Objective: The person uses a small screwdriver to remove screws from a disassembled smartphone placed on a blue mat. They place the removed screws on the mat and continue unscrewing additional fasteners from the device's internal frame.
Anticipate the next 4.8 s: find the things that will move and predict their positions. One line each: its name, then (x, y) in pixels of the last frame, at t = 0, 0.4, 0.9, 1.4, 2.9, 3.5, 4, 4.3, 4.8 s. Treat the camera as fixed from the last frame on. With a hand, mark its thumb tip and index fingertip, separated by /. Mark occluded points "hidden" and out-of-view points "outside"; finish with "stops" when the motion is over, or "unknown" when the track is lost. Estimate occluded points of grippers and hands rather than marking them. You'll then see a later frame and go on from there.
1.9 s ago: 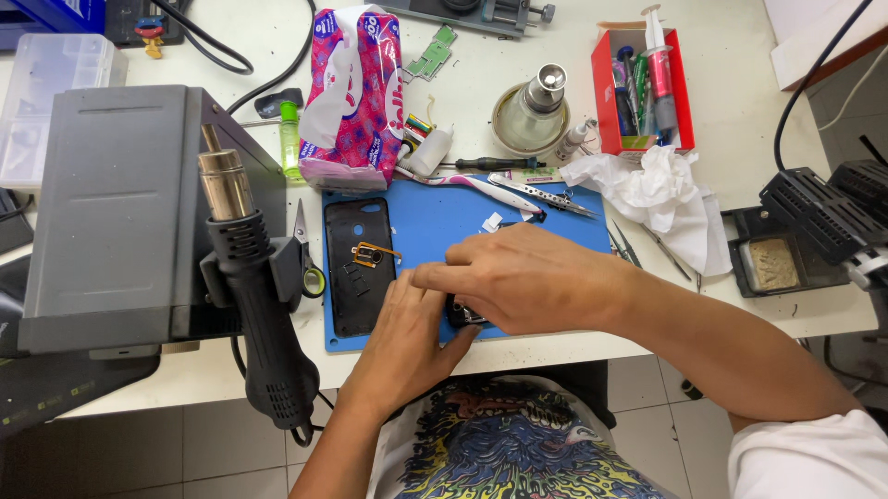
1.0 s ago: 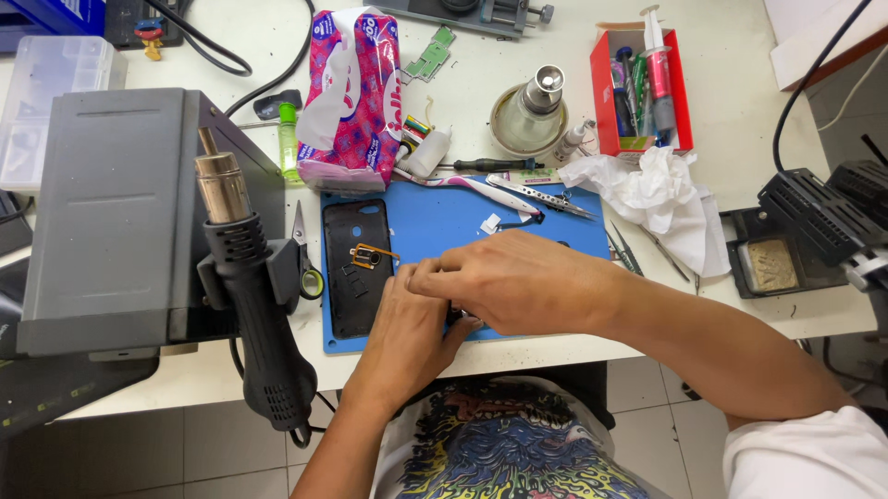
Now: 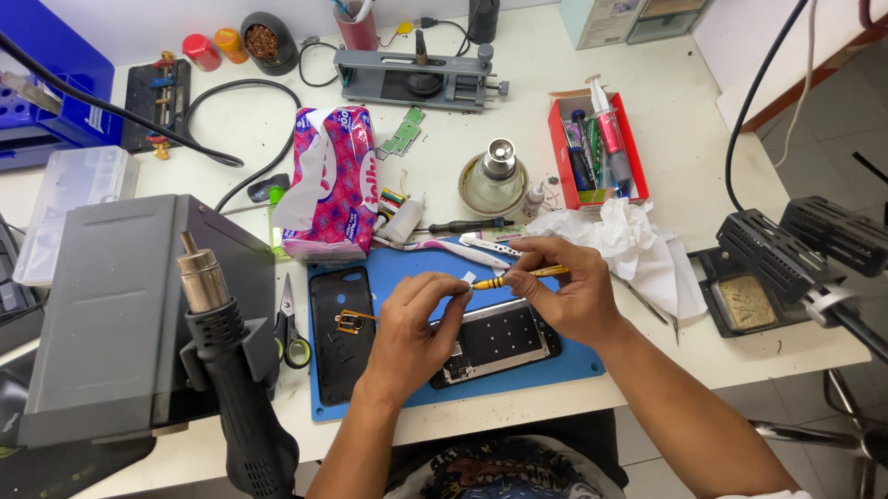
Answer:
yellow precision screwdriver: (516, 277) (510, 284) (519, 283) (507, 293) (514, 293) (518, 285) (484, 346) (482, 324) (481, 325)
left hand: (467, 291)/(473, 286) (466, 295)/(469, 289) (467, 295)/(469, 295) (454, 292)/(461, 296) (438, 284)/(446, 305) (413, 271)/(434, 286) (363, 267)/(390, 269) stops
right hand: (509, 274)/(510, 241) (504, 282)/(505, 250) (505, 278)/(506, 249) (500, 290)/(499, 268) (511, 292)/(521, 267) (514, 286)/(524, 254) (474, 342)/(446, 317) (471, 325)/(442, 299) (469, 329)/(437, 302)

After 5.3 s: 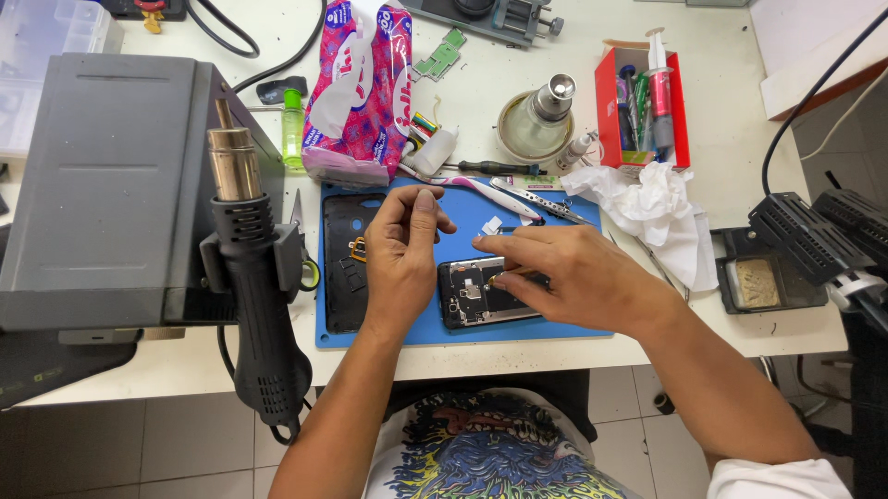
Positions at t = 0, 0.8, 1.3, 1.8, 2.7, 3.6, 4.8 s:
yellow precision screwdriver: (511, 276) hidden hidden hidden hidden (528, 238) (530, 244)
left hand: (425, 197)/(447, 198) (456, 253)/(474, 239) (454, 251)/(472, 232) (451, 252)/(467, 233) (445, 254)/(463, 234) (478, 252)/(484, 240) (443, 241)/(456, 252)
right hand: (499, 274)/(473, 246) (488, 282)/(462, 268) (487, 277)/(461, 265) (486, 278)/(455, 265) (488, 282)/(450, 269) (522, 246)/(522, 199) (527, 249)/(528, 217)

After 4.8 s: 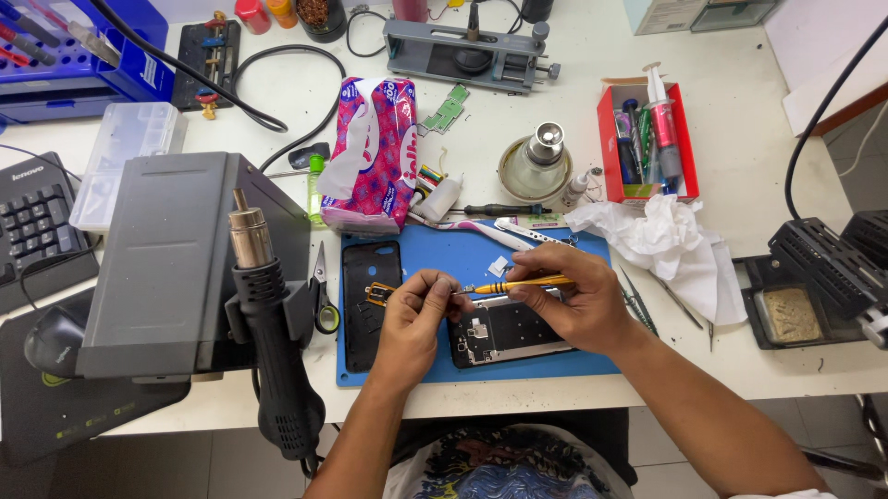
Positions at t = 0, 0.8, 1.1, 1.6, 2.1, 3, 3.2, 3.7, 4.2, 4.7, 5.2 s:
yellow precision screwdriver: (519, 284) (520, 281) (520, 282) (522, 278) (495, 309) hidden hidden hidden hidden hidden hidden
left hand: (444, 282)/(457, 291) (448, 281)/(458, 295) (449, 281)/(459, 296) (438, 272)/(456, 283) (404, 270)/(429, 267) (398, 274)/(421, 262) (404, 274)/(428, 264) (408, 273)/(432, 264) stops
right hand: (518, 288)/(514, 259) (517, 286)/(514, 256) (519, 289)/(516, 258) (521, 283)/(519, 246) (487, 313)/(457, 280) (442, 322)/(407, 298) (442, 319)/(421, 297) (448, 325)/(442, 316) (447, 324)/(435, 310) (447, 326)/(441, 321) (441, 328)/(422, 305)

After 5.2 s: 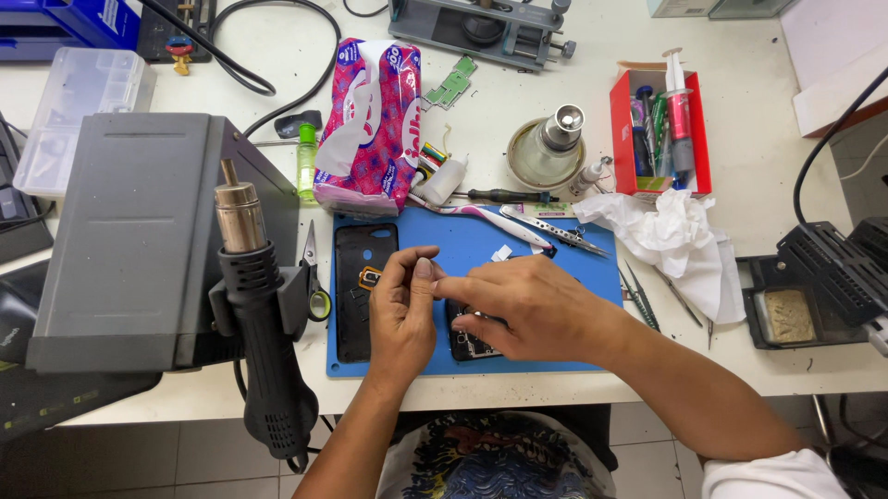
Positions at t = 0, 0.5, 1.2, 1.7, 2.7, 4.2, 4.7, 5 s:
yellow precision screwdriver: hidden hidden (502, 284) (523, 254) (506, 275) (495, 285) (497, 290) (508, 288)
left hand: (422, 261)/(439, 250) (425, 261)/(441, 249) (432, 264)/(449, 255) (453, 270)/(466, 261) (463, 269)/(471, 265) (464, 274)/(472, 279) (453, 274)/(468, 292) (442, 265)/(463, 277)
right hand: (452, 321)/(432, 296) (453, 319)/(441, 306) (483, 300)/(462, 262) (517, 265)/(522, 229) (504, 278)/(498, 264) (501, 288)/(492, 280) (501, 296)/(494, 290) (510, 294)/(510, 284)

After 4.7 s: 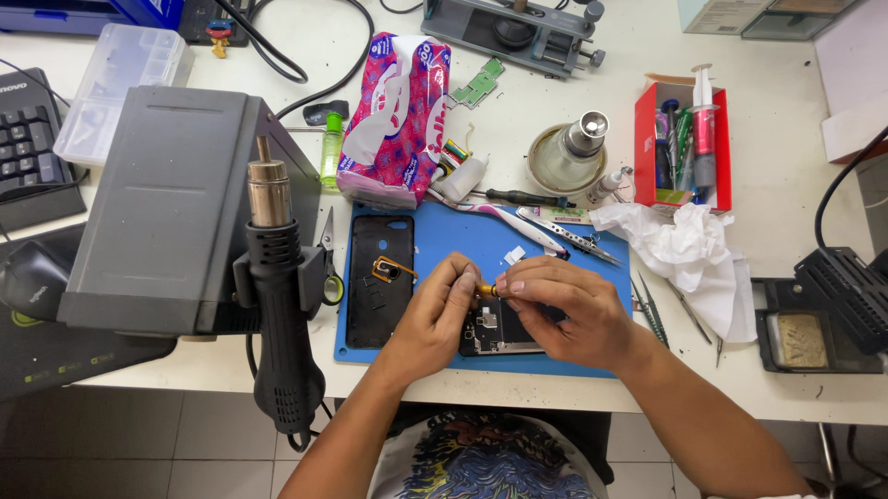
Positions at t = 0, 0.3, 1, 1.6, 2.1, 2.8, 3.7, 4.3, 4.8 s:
yellow precision screwdriver: (505, 291) (516, 290) (541, 275) (541, 273) (540, 273) (540, 273) (513, 279) (466, 292) hidden
left hand: (462, 273)/(476, 291) (452, 263)/(472, 277) (447, 262)/(455, 260) (456, 270)/(463, 262) (460, 271)/(466, 263) (464, 270)/(469, 263) (436, 255)/(437, 242) (428, 254)/(430, 240) (414, 253)/(424, 248)
right hand: (508, 298)/(502, 290) (518, 297)/(518, 285) (540, 285)/(556, 260) (540, 282)/(559, 253) (539, 285)/(560, 250) (538, 285)/(557, 248) (512, 286)/(507, 237) (476, 289)/(461, 287) (459, 291)/(471, 284)

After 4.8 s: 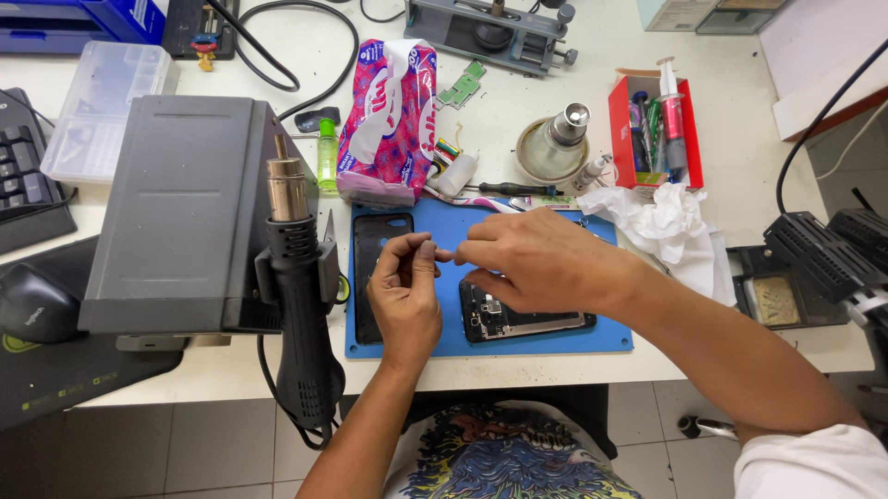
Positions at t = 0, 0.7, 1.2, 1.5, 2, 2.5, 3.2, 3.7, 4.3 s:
left hand: (425, 243)/(433, 238) (427, 242)/(437, 248) (411, 241)/(429, 253) (420, 241)/(443, 261) (403, 237)/(426, 258) (426, 241)/(447, 265) (432, 243)/(449, 266) stops
right hand: (472, 275)/(483, 267) (481, 276)/(468, 267) (466, 273)/(457, 265) (471, 273)/(461, 266) (472, 276)/(450, 256) (511, 247)/(509, 210) stops

